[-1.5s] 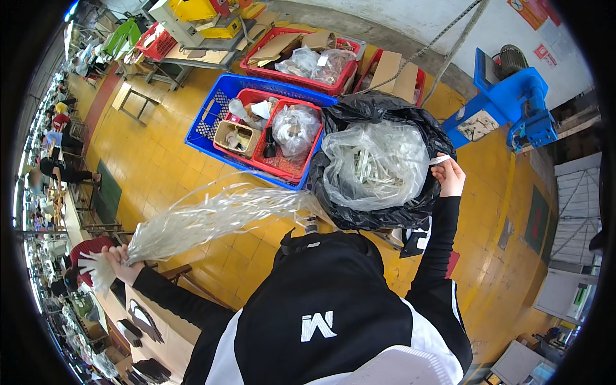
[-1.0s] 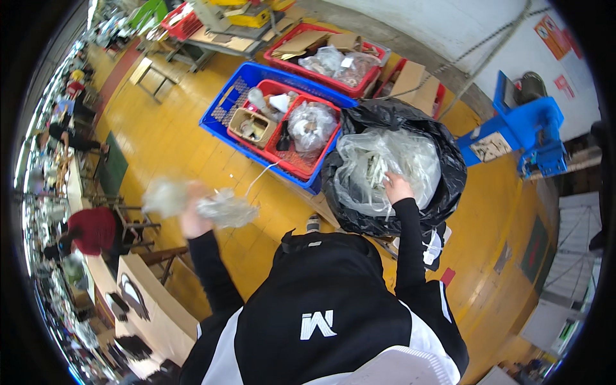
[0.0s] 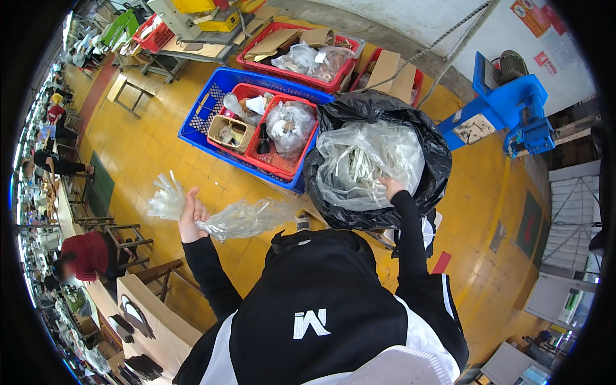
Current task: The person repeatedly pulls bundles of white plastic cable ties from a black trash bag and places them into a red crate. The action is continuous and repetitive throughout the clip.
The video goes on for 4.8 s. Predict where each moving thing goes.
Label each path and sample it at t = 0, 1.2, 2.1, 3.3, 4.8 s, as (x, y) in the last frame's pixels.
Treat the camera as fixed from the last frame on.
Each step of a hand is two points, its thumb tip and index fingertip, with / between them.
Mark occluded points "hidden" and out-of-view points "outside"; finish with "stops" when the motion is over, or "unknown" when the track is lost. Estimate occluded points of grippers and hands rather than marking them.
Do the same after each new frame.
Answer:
bundle of white plastic strips: (212, 219) (277, 197) (151, 231) (289, 182) (132, 289)
single white plastic strip: hidden (313, 186) (261, 239) hidden hidden
left hand: (187, 195)/(198, 188) (296, 188)/(305, 168) (109, 271)/(93, 273) (308, 177)/(320, 170) (110, 300)/(107, 296)
right hand: (387, 187)/(378, 180) (313, 192)/(314, 196) (358, 211)/(363, 210) (336, 197)/(337, 199) (371, 160)/(373, 160)

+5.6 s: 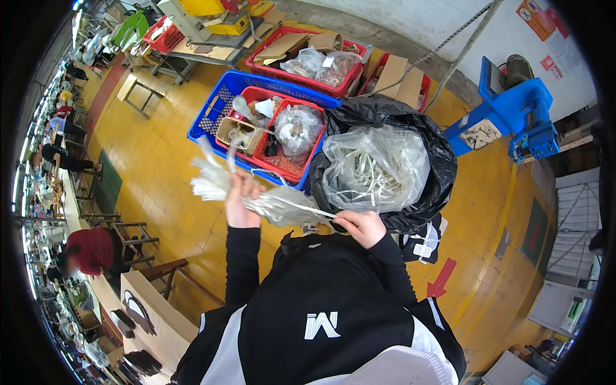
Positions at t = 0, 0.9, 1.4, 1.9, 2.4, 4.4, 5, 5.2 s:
bundle of white plastic strips: (252, 197) (143, 225) (255, 205) (260, 207) (255, 211) (167, 222) (167, 233) (187, 237)
left hand: (232, 174)/(242, 176) (139, 237)/(135, 229) (253, 206)/(265, 205) (258, 191)/(273, 190) (253, 196)/(267, 196) (129, 260)/(105, 249) (127, 233)/(131, 234) (155, 228)/(159, 230)
right hand: (341, 220)/(340, 216) (387, 177)/(385, 171) (369, 162)/(371, 163) (395, 197)/(398, 197) (359, 165)/(359, 161) (349, 231)/(347, 220) (383, 169)/(383, 171) (372, 177)/(377, 169)

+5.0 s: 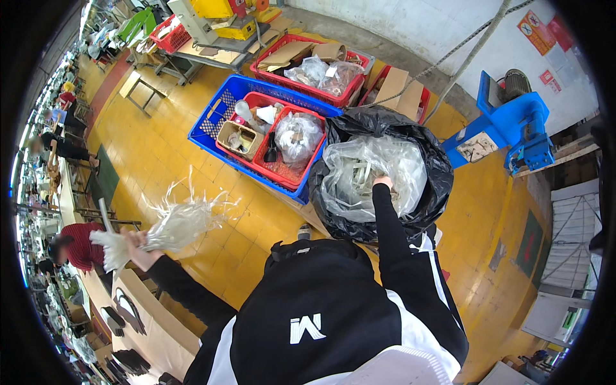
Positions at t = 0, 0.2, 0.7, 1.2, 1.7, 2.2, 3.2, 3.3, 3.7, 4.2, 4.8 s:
bundle of white plastic strips: (164, 233) (184, 238) (222, 227) (268, 208) (227, 202) (181, 212) (168, 243) (174, 242) (181, 243) (180, 251) (184, 235)
single white plastic strip: hidden hidden (366, 174) (287, 179) (288, 211) (279, 225) hidden hidden hidden hidden hidden
left hand: (123, 231)/(127, 232) (153, 227)/(156, 229) (211, 207)/(210, 200) (265, 194)/(281, 194) (206, 182)/(215, 181) (122, 216)/(124, 210) (116, 247)/(117, 237) (122, 246)/(124, 238) (123, 244)/(124, 235) (115, 249)/(116, 241) (128, 227)/(131, 219)
right hand: (379, 178)/(379, 180) (368, 186)/(373, 178) (370, 178)/(367, 174) (305, 228)/(301, 215) (341, 222)/(341, 221) (356, 229)/(363, 230) (373, 197)/(380, 195) (372, 202)/(378, 199) (376, 193)/(379, 195) (368, 190)/(373, 191) (380, 186)/(389, 182)

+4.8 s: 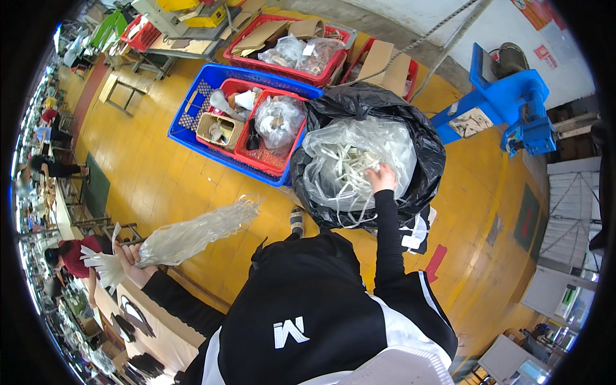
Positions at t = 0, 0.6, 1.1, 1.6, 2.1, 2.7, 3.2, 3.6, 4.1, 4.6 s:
bundle of white plastic strips: (168, 245) (185, 218) (196, 221) (205, 235) (205, 231) (220, 215) (246, 203) (272, 205) (282, 206) (221, 216)
single white plastic strip: hidden hidden hidden hidden hidden hidden (289, 193) (309, 203) (324, 204) (424, 154)
left hand: (115, 248)/(116, 239) (144, 205)/(148, 199) (169, 202)/(180, 199) (192, 218)/(203, 217) (196, 214)/(208, 211) (228, 208)/(236, 205) (264, 204)/(271, 203) (288, 212)/(294, 209) (297, 216)/(304, 210) (212, 198)/(222, 202)
right hand: (366, 171)/(376, 166) (377, 189)/(391, 177) (328, 167)/(331, 156) (327, 160)/(331, 159) (307, 152)/(309, 149) (250, 235)/(243, 212) (300, 205)/(294, 191) (299, 211)/(294, 204) (308, 209)/(303, 206) (432, 151)/(433, 147)

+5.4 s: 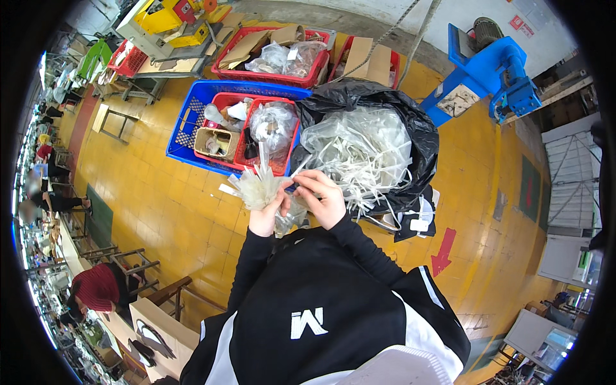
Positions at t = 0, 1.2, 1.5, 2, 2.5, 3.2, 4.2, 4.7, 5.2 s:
bundle of white plastic strips: (265, 193) (237, 194) (232, 188) (274, 197) (279, 199) (261, 199) (251, 188) (259, 194) (233, 192)
single white plastic strip: (300, 167) (355, 158) hidden hidden hidden hidden hidden hidden hidden
left hand: (281, 189)/(291, 185) (233, 171)/(248, 169) (241, 178)/(255, 177) (291, 196)/(303, 204) (296, 200)/(304, 204) (268, 193)/(289, 191) (264, 186)/(282, 182) (273, 189)/(286, 191) (238, 178)/(258, 178)
right hand: (304, 189)/(298, 178) (452, 135)/(456, 131) (381, 181)/(366, 168) (312, 173)/(309, 173) (298, 176)/(299, 140) (307, 173)/(303, 176) (299, 194)/(293, 189) (310, 179)/(307, 176) (317, 186)/(313, 185)

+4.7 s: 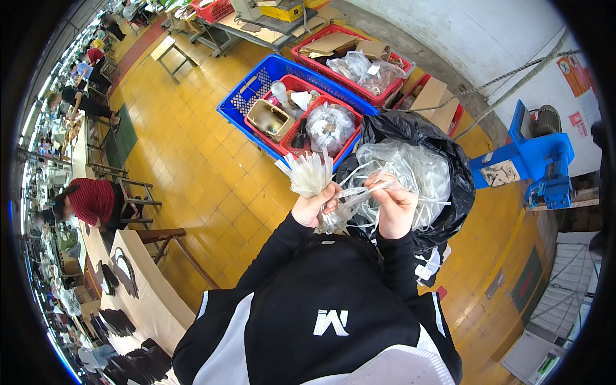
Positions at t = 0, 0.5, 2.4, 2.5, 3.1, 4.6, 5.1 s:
bundle of white plastic strips: (314, 185) (292, 173) (164, 156) (160, 156) (140, 145) (131, 206) (295, 187)
left hand: (330, 186)/(338, 192) (304, 162)/(320, 170) (55, 149)/(53, 139) (51, 143)/(51, 137) (30, 147)/(31, 149) unknown
right hand: (373, 191)/(371, 188) (375, 200)/(372, 198) (415, 173)/(413, 167) (417, 171)/(415, 164) (440, 185)/(446, 177) (346, 190)/(345, 185) (330, 214)/(332, 214)

